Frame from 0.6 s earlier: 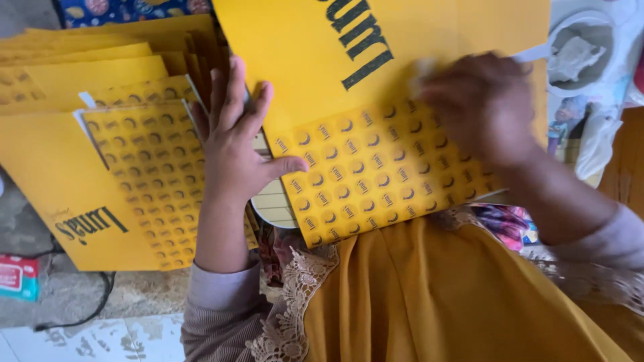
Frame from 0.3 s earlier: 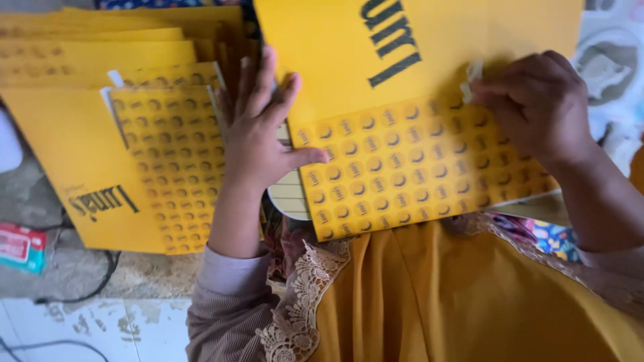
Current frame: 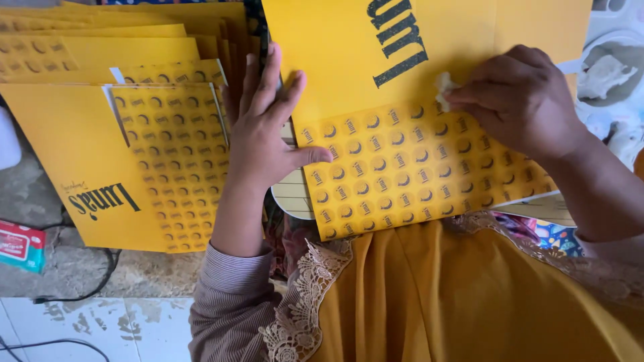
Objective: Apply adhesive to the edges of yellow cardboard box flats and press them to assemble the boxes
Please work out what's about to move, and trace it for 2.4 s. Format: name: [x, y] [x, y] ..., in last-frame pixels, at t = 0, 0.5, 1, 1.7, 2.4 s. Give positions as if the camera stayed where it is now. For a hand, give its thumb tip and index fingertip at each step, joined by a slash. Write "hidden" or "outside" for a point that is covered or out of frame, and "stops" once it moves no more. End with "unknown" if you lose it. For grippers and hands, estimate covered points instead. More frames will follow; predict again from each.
small white crumpled wad: [445, 92] [367, 107] [354, 108] [335, 110] [367, 105]
right hand: [452, 96]/[450, 96] [376, 113]/[374, 115] [296, 127]/[293, 134] [354, 116]/[340, 117] [375, 110]/[372, 116]

